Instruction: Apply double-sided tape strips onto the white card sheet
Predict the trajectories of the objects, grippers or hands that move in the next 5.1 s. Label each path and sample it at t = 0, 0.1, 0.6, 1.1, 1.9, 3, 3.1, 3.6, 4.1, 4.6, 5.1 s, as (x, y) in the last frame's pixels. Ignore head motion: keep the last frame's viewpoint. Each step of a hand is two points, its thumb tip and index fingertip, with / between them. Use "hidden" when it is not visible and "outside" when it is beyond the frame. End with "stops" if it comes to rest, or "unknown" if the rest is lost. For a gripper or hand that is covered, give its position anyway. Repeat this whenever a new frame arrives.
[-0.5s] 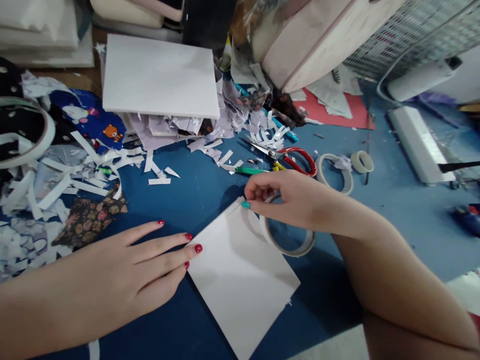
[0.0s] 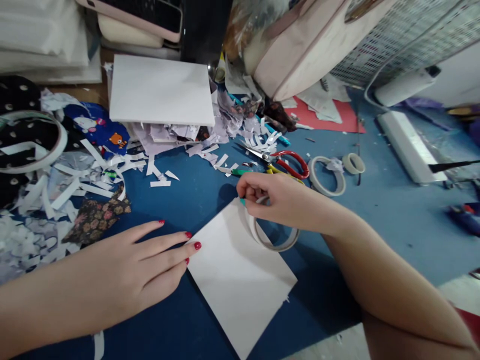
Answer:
white card sheet: (240, 275) (241, 280) (255, 329) hidden (181, 292) (181, 279) (182, 277) (177, 281) (179, 291) hidden hidden
thin double-sided tape roll: (274, 222) (273, 221) (290, 243) hidden (254, 310) (254, 310) (254, 310) (254, 310) (254, 310) (240, 268) (296, 283)
green craft knife: (241, 172) (241, 172) (241, 172) (241, 172) (249, 168) (238, 255) (240, 256) (242, 236) (247, 199) (269, 194) (269, 194)
left hand: (161, 281)/(185, 276) (163, 278)/(185, 276) (194, 263)/(197, 228) unknown
right hand: (248, 204)/(244, 200) (248, 204)/(245, 202) (272, 216)/(266, 211) unknown

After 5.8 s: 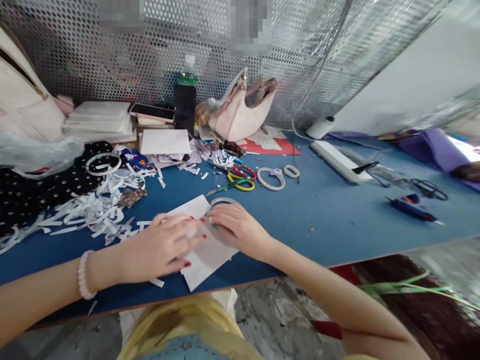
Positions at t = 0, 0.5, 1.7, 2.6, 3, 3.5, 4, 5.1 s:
thin double-sided tape roll: (225, 212) (223, 211) (214, 217) (231, 211) (234, 210) stops
left hand: (188, 260)/(205, 242) (166, 235)/(164, 215) (180, 230)/(176, 239) (156, 233)/(152, 242) (161, 234)/(165, 242) (157, 216)/(164, 221) (160, 213)/(163, 215) (161, 211)/(165, 217)
right hand: (217, 222)/(208, 227) (210, 222)/(204, 223) (194, 232)/(186, 235) (223, 216)/(229, 199) (201, 231)/(196, 215) (181, 216)/(175, 216) (177, 212)/(173, 217) (175, 213)/(175, 219)

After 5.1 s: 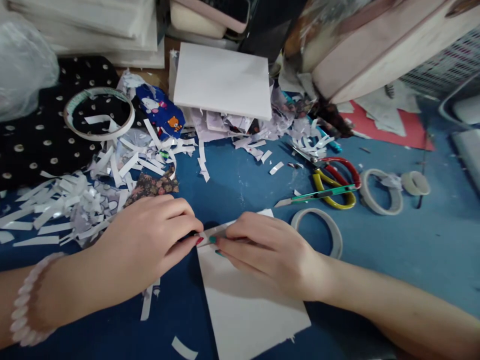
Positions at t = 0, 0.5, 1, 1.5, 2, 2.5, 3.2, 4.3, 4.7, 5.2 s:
white card sheet: (249, 290) (249, 290) (249, 290) (249, 290) (249, 290) (249, 290) (248, 287) (249, 279) (264, 281) (263, 279)
left hand: (196, 231)/(199, 235) (196, 231)/(199, 235) (197, 232)/(199, 235) (199, 234)/(199, 233) (201, 236)/(201, 233) (176, 265)/(206, 271) (176, 257)/(205, 264) (178, 300)/(203, 274) (182, 297)/(211, 272) (181, 298)/(210, 272)
right hand: (224, 244)/(219, 250) (224, 242)/(219, 248) (224, 242)/(219, 248) (225, 242)/(219, 248) (224, 244)/(218, 248) (224, 244)/(217, 248) (254, 229)/(259, 241) (256, 294)/(288, 319) (253, 223)/(260, 235) (250, 223)/(256, 234)

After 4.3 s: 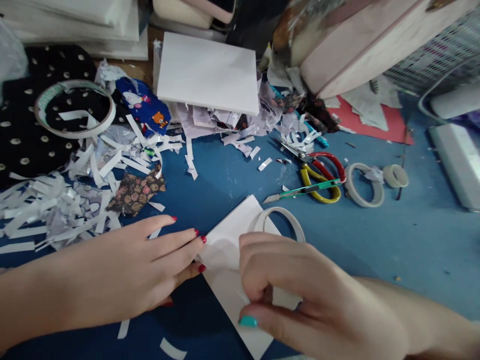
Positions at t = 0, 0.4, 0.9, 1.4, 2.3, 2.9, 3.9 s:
white card sheet: (239, 275) (253, 277) (251, 274) (251, 274) (251, 275) (254, 285) (236, 296)
thin double-sided tape roll: (280, 232) (280, 232) (280, 232) (280, 232) (280, 232) (319, 234) (308, 271)
left hand: (167, 302)/(192, 273) (171, 298)/(199, 271) (170, 299)/(199, 271) (171, 299)/(198, 272) (167, 309)/(195, 282) (176, 308)/(198, 281) (184, 295)/(206, 273)
right hand: (239, 294)/(269, 317) (240, 220)/(247, 232) (237, 221)/(244, 232) (237, 219)/(242, 233) (237, 219)/(242, 232) (266, 200)/(259, 206) (263, 216)/(246, 217)

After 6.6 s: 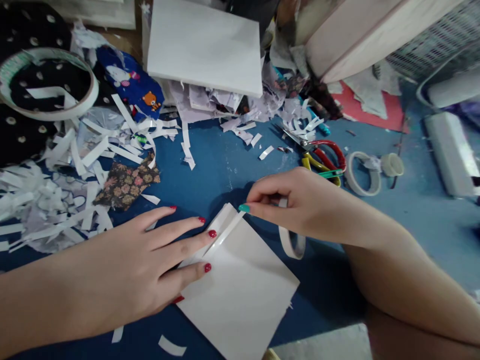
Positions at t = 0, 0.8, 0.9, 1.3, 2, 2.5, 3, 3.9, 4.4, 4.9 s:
white card sheet: (235, 283) (236, 283) (236, 283) (236, 290) (261, 351) outside hidden (205, 251) (201, 208) (195, 203)
thin double-sided tape roll: (292, 231) (288, 230) (287, 230) (284, 229) (282, 231) hidden hidden (279, 291) stops
green craft knife: (327, 174) (327, 174) (327, 174) (327, 174) (327, 174) (327, 174) (327, 174) (298, 190) (324, 300) (277, 292)
left hand: (175, 289)/(206, 272) (174, 291)/(205, 272) (178, 290)/(207, 271) (178, 291)/(204, 271) (184, 355)/(190, 318) unknown

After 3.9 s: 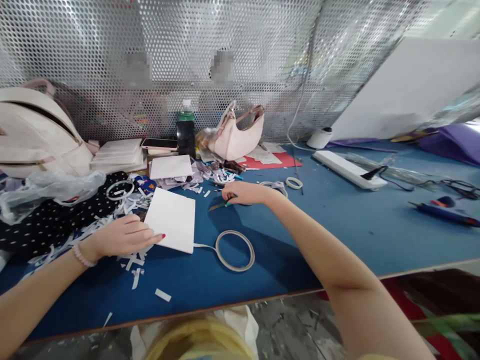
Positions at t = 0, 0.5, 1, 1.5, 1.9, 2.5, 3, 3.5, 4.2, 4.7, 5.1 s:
white card sheet: (171, 220) (175, 216) (174, 216) (175, 217) (173, 216) (171, 214) (166, 210) (164, 203) (165, 200) (152, 189) (141, 174)
thin double-sided tape roll: (235, 250) (235, 250) (235, 250) (235, 250) (235, 250) (235, 250) (221, 252) (226, 248) (228, 237) (231, 232) (223, 215)
green craft knife: (221, 205) (201, 221) (193, 227) (198, 214) (191, 217) (217, 191) (217, 189) (217, 189) (217, 189) (217, 189) hidden
left hand: (148, 232)/(162, 237) (154, 227)/(161, 232) (150, 224)/(169, 224) (151, 225)/(169, 225) (151, 224)/(169, 225) (148, 224)/(169, 220) (146, 223)/(163, 217) (140, 221)/(158, 218) (138, 223)/(157, 226) (127, 213)/(140, 210) (122, 191)/(103, 168)
right hand: (231, 202)/(226, 204) (205, 218)/(202, 221) (198, 223)/(195, 225) (196, 221)/(196, 225) (197, 216)/(196, 219) (222, 193)/(225, 193) (196, 251)/(199, 247) (207, 233)/(213, 238) (216, 216)/(220, 222) (218, 211)/(223, 214) (213, 200)/(219, 200)

